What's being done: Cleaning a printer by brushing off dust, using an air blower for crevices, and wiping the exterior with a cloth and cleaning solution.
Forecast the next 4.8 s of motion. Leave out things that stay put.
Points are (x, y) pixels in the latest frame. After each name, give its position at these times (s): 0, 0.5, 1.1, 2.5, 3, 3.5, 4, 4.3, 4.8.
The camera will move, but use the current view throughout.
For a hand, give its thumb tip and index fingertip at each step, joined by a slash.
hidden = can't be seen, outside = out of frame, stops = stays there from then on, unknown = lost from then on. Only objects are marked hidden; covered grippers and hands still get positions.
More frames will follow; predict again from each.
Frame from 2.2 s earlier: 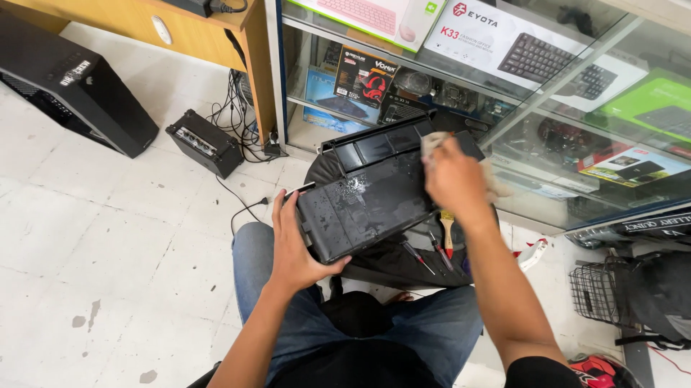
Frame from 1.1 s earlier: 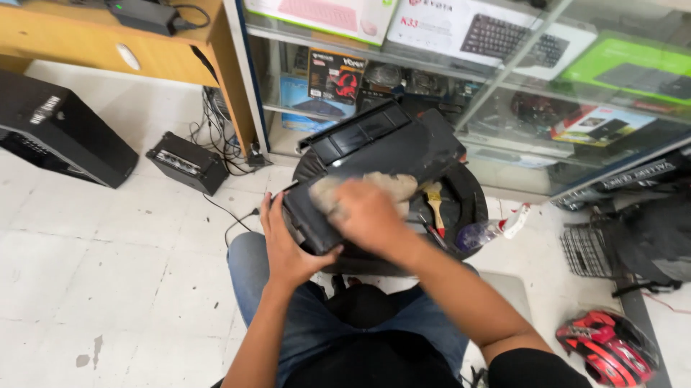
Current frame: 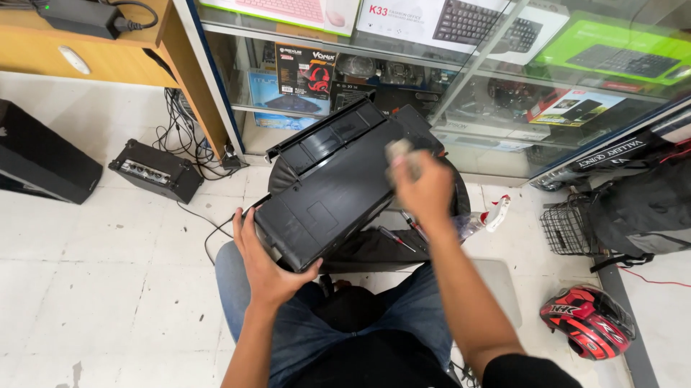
black printer: (343, 185) (344, 186) (348, 186) (381, 308) stops
beige cleaning cloth: (401, 156) (437, 149) (433, 137) (449, 180) (596, 153) (425, 138) (497, 161) (461, 170) (494, 199)
left hand: (322, 261)/(252, 210) (323, 262)/(254, 211) (324, 266)/(258, 214) (435, 148)/(450, 100) (507, 82)/outside unknown
right hand: (396, 161)/(405, 166) (437, 142)/(449, 161) (428, 113)/(441, 120) (537, 92)/(531, 57) outside (534, 142)/(527, 116) (589, 94)/(613, 63) (600, 110)/(613, 104) outside/(685, 95)

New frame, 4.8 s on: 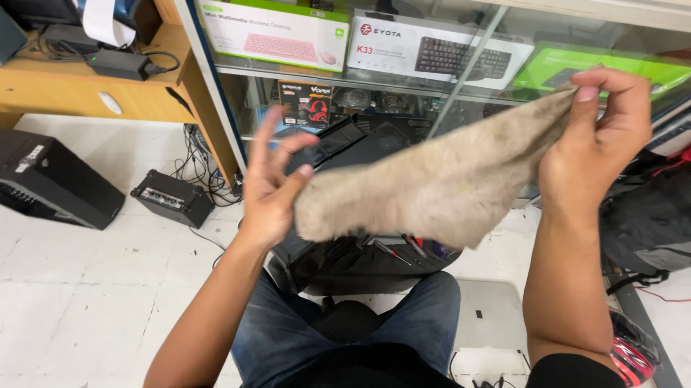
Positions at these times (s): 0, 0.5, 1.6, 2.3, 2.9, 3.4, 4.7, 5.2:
black printer: (351, 156) (351, 156) (351, 156) (351, 156) (351, 156) (351, 156) (319, 196) (330, 175)
beige cleaning cloth: (443, 183) (522, 186) (436, 228) (420, 222) (414, 301) (422, 196) (351, 188) (335, 194)
left hand: (320, 176)/(294, 121) (429, 272)/(462, 268) (360, 198)/(353, 141) (330, 151)/(341, 157) (393, 221)/(409, 206) (407, 182)/(419, 171) (310, 274)/(240, 203) (307, 265)/(243, 201)
right hand: (586, 82)/(573, 84) (607, 83)/(625, 89) (510, 245)/(530, 192) (531, 185)/(517, 189) (490, 282)/(486, 258) (442, 171)/(443, 162) (370, 195)/(347, 179) (295, 216)/(273, 194)

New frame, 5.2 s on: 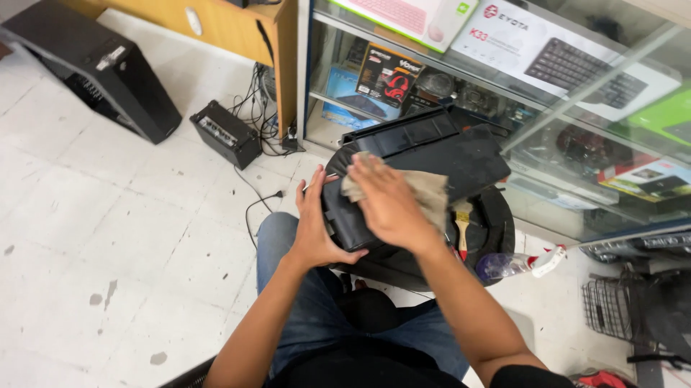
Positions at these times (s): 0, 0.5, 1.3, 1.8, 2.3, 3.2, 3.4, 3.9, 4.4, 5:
black printer: (419, 170) (417, 177) (421, 174) (413, 189) (414, 183) (417, 186) (427, 182) (412, 189) stops
beige cleaning cloth: (416, 192) (417, 198) (365, 200) (504, 138) (341, 239) (345, 224) (337, 212) (491, 136) (470, 197) (327, 170)
left hand: (366, 255)/(321, 172) (370, 261)/(328, 177) (370, 262)/(329, 184) (370, 264)/(335, 187) (340, 231)/(330, 185) (360, 245)/(329, 186) (361, 259)/(334, 192) (369, 264)/(336, 189) (363, 255)/(329, 179) (361, 253)/(298, 171)
right hand: (366, 201)/(351, 172) (397, 213)/(404, 208) (343, 219)/(332, 207) (496, 152)/(503, 145) (331, 242)/(327, 231) (338, 224)/(333, 221) (357, 211)/(350, 208) (487, 149)/(495, 135) (460, 212)/(477, 202) (336, 187)/(332, 173)

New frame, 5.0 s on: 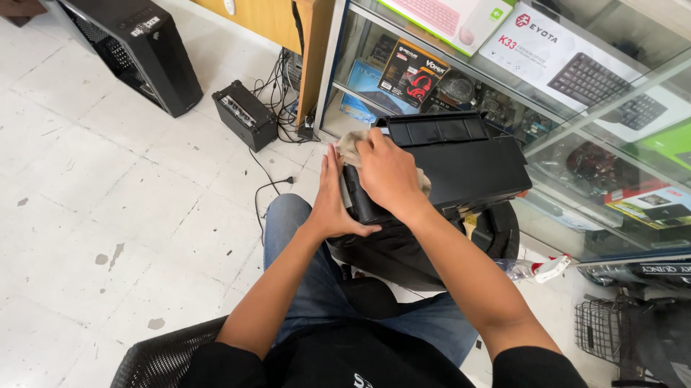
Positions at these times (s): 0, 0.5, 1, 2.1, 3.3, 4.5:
black printer: (441, 175) (436, 170) (428, 173) stops
beige cleaning cloth: (356, 149) (350, 153) (372, 215) (496, 122) (410, 135) (428, 123)
left hand: (380, 232)/(329, 146) (376, 237)/(330, 152) (369, 224)/(330, 157) (369, 134)/(363, 103) (381, 129)/(399, 114) (380, 127)/(400, 111)
right hand: (362, 166)/(361, 152) (362, 170)/(361, 156) (348, 219)/(354, 227) (491, 138)/(498, 133) (418, 143)/(418, 130) (432, 135)/(434, 125)

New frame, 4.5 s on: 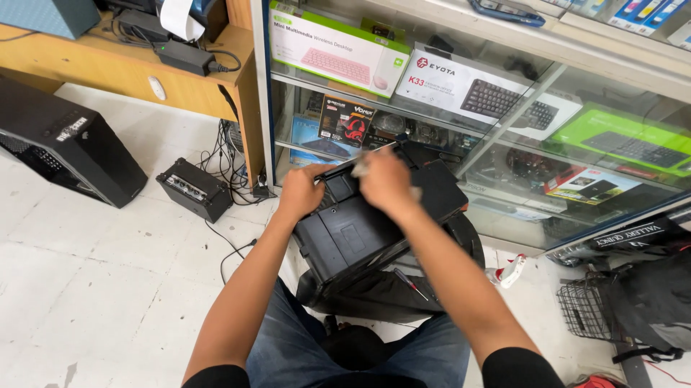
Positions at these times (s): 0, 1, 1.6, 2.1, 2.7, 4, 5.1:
black printer: (373, 216) (378, 208) (382, 198) (374, 209) (370, 204) (375, 207) (376, 206)
beige cleaning cloth: (364, 167) (323, 166) (312, 163) (405, 121) (403, 120) (333, 152) (412, 136)
left hand: (321, 180)/(335, 162) (319, 169)/(307, 127) (320, 167)/(294, 123) (321, 172)/(296, 128) (327, 177)/(330, 138) (330, 176)/(330, 146) (337, 173)/(334, 145)
right hand: (370, 177)/(370, 167) (339, 172)/(323, 159) (315, 180)/(312, 166) (408, 129)/(409, 115) (406, 126)/(406, 111) (340, 160)/(337, 146) (412, 124)/(419, 118)

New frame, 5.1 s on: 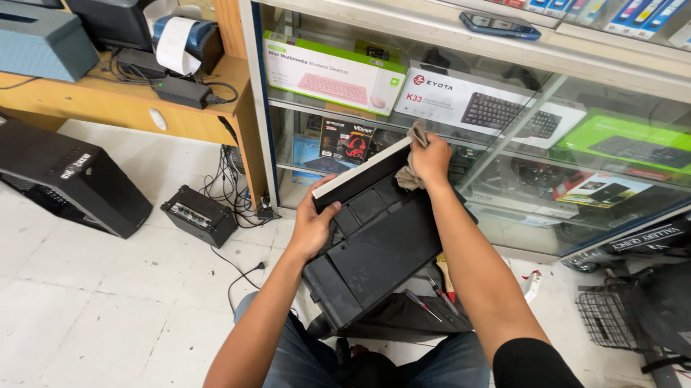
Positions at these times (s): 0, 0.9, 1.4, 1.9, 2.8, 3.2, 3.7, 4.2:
beige cleaning cloth: (413, 156) (322, 207) (414, 164) (334, 208) (426, 193) (374, 194) (341, 224) (342, 194)
left hand: (339, 203)/(334, 175) (288, 188)/(317, 173) (312, 188)/(313, 175) (319, 189)/(315, 172) (327, 187)/(301, 177) (322, 194)/(306, 191) stops
right hand: (413, 145)/(419, 138) (333, 223)/(327, 207) (410, 161)/(419, 148) (342, 229)/(343, 216) (423, 200)/(432, 198) (380, 208)/(385, 199) (350, 237)/(345, 223) (353, 211)/(352, 197)

